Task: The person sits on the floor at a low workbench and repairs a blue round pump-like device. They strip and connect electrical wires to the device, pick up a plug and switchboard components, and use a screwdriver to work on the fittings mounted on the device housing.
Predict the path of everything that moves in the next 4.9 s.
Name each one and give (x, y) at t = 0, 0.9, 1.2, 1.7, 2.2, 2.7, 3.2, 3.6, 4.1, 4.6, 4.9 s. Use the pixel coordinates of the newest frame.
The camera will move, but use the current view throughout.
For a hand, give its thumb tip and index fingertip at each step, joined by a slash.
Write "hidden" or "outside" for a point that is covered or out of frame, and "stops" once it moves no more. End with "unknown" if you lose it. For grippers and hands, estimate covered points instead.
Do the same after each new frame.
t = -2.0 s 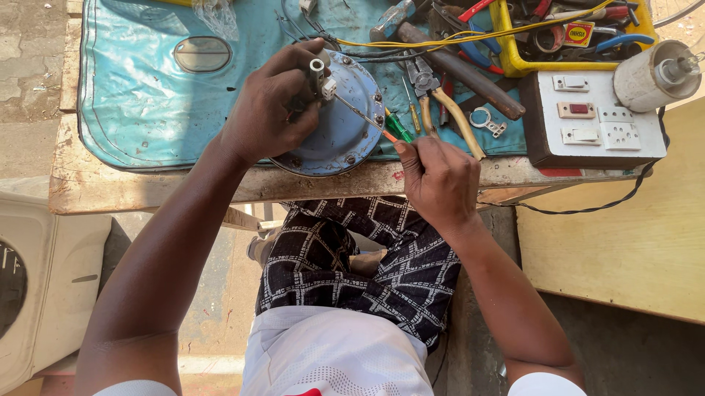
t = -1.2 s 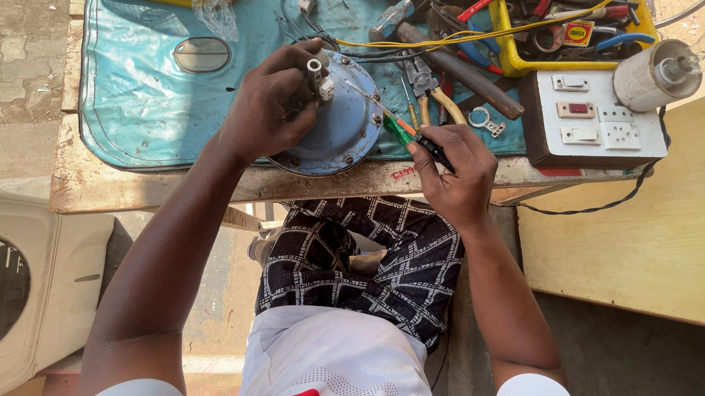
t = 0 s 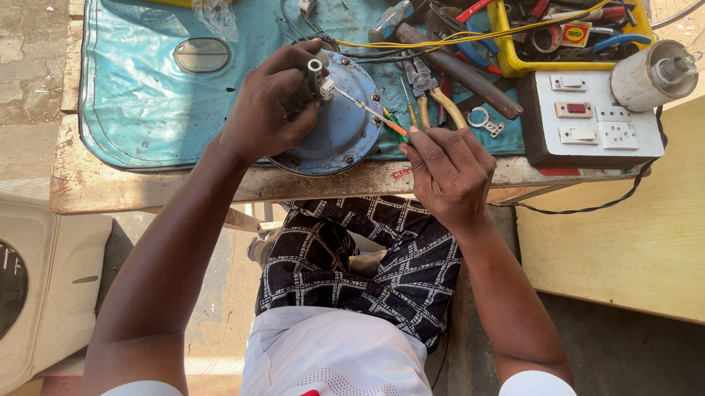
right hand: (401, 144)/(411, 131) (405, 140)/(410, 131) (410, 142)/(408, 133) (410, 139)/(407, 130) (415, 137)/(407, 125) (404, 135)/(410, 120) (417, 138)/(412, 129) (420, 139)/(410, 128) (420, 140)/(410, 129) (411, 138)/(412, 127) (409, 137)/(414, 125)

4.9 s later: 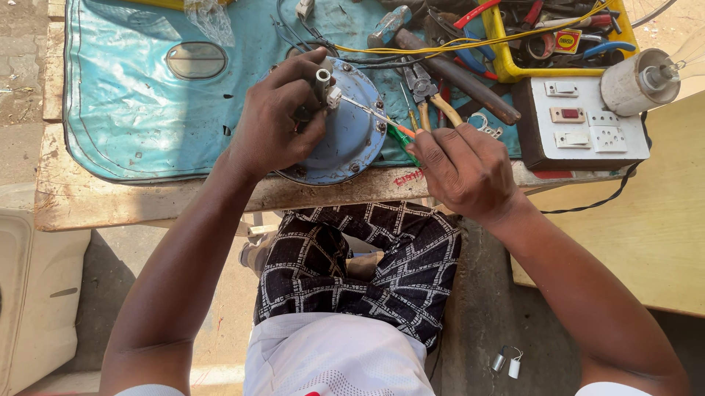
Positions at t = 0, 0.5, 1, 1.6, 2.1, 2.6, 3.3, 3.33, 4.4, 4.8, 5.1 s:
screwdriver with black handle and orange sleeve: (403, 130) (405, 132) (405, 128) (397, 148) stops
right hand: (413, 145)/(420, 134) (415, 142)/(417, 132) (417, 131)/(418, 127) (413, 173)/(417, 157) (405, 167)/(409, 151) (404, 167)/(408, 151) (405, 164)/(408, 150) (406, 164)/(409, 149) (405, 160)/(415, 158) (407, 160)/(417, 157) (403, 167)/(413, 160)

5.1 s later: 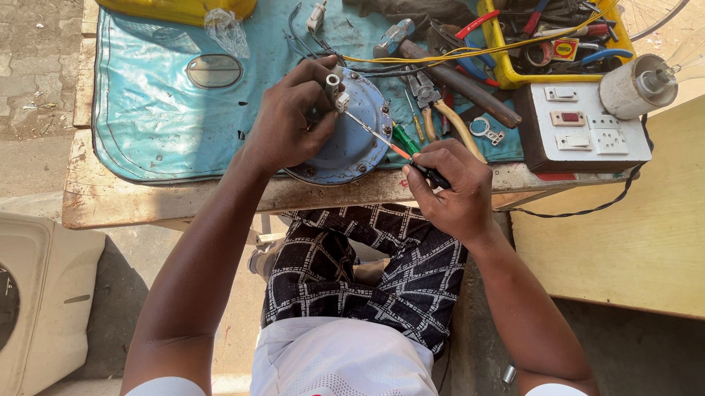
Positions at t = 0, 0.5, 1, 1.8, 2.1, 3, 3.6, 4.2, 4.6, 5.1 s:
screwdriver with black handle and orange sleeve: (399, 151) (399, 151) (402, 146) (396, 151) (390, 149) (394, 147) (390, 147) (386, 147) (407, 134) (393, 132)
left hand: (333, 114)/(323, 114) (334, 117)/(322, 116) (336, 113)/(323, 108) (337, 113)/(323, 109) (337, 113)/(323, 112) (337, 114)/(324, 112) (336, 115)/(322, 115) (334, 115)/(322, 115) (335, 114)/(324, 112) (285, 146)/(289, 119)
right hand: (409, 168)/(418, 161) (404, 167)/(415, 159) (407, 165)/(417, 153) (402, 158)/(404, 158) (404, 167)/(407, 149) (404, 168)/(407, 150) (407, 167)/(407, 150) (406, 171)/(403, 148) (427, 143)/(424, 138) (385, 134)/(386, 111)

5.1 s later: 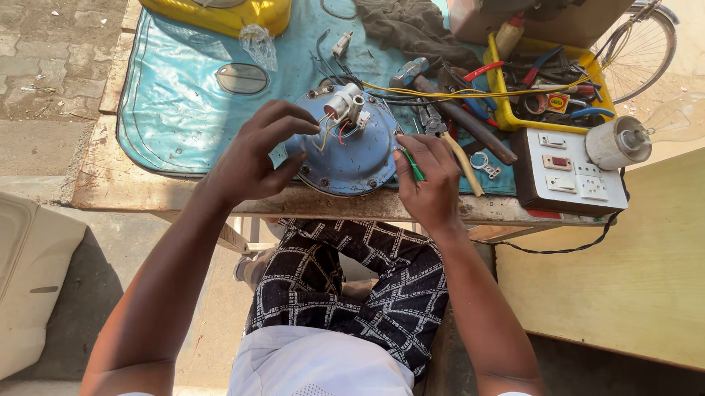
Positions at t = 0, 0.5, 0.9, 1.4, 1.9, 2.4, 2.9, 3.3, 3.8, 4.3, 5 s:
screwdriver with black handle and orange sleeve: (412, 154) (424, 167) stops
left hand: (305, 156)/(314, 132) (340, 134)/(343, 119) (357, 147)/(344, 116) (352, 142)/(361, 124) (347, 139)/(351, 131) (345, 144)/(347, 133) (335, 142)/(329, 136) (348, 139)/(357, 123) (323, 160)/(337, 147) (337, 163)/(350, 148) (354, 134)/(347, 126)
right hand: (396, 157)/(400, 137) (352, 149)/(354, 139) (362, 137)/(362, 124) (364, 127)/(371, 124) (376, 126)/(373, 126) (361, 136)/(365, 132) (351, 139)/(367, 111) (358, 139)/(366, 120) (344, 150)/(348, 135) (350, 120)/(354, 117) (362, 131)/(360, 125)

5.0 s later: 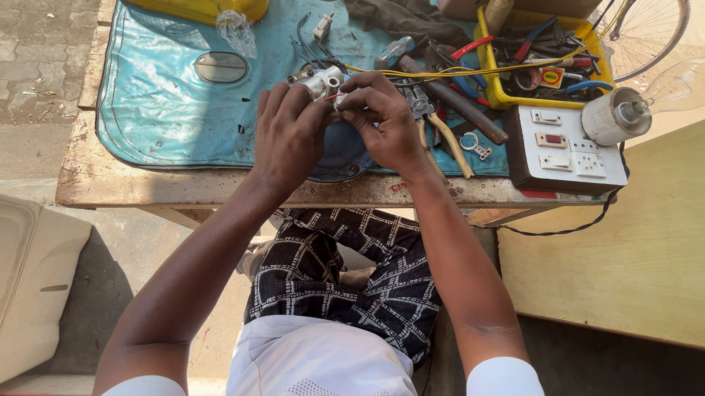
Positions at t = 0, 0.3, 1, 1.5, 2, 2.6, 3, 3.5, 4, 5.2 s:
left hand: (336, 116)/(329, 108) (332, 121)/(326, 111) (332, 117)/(330, 115) (331, 119)/(332, 115) (327, 111)/(329, 103) (330, 121)/(324, 122) (333, 120)/(327, 118) (332, 120)/(329, 108) (331, 114)/(329, 108) (325, 115)/(315, 114)
right hand: (344, 113)/(341, 106) (347, 107)/(351, 104) (357, 116)/(359, 104) (346, 116)/(350, 110) (348, 110)/(345, 94) (352, 110)/(349, 94) (352, 109)/(349, 94) (350, 109)/(348, 95) (434, 103)/(438, 83) (416, 180)/(425, 169)

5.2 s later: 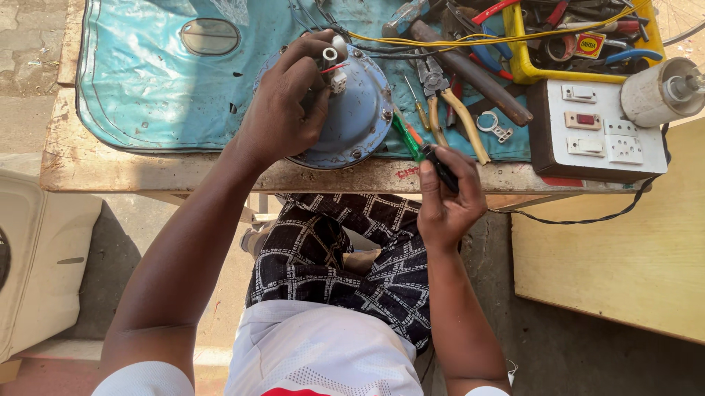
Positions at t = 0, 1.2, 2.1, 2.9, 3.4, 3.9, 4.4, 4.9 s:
screwdriver with black handle and orange sleeve: (416, 136) (392, 149) stops
left hand: (325, 89)/(314, 88) (328, 90)/(317, 91) (329, 91)/(318, 90) (332, 90)/(319, 87) (330, 90)/(326, 84) stops
right hand: (427, 163)/(437, 152) (415, 174)/(413, 163) (400, 168)/(406, 166) (397, 168)/(406, 162) (395, 171)/(406, 160) (394, 165)/(408, 159) (398, 160)/(412, 159) (396, 166)/(403, 154)

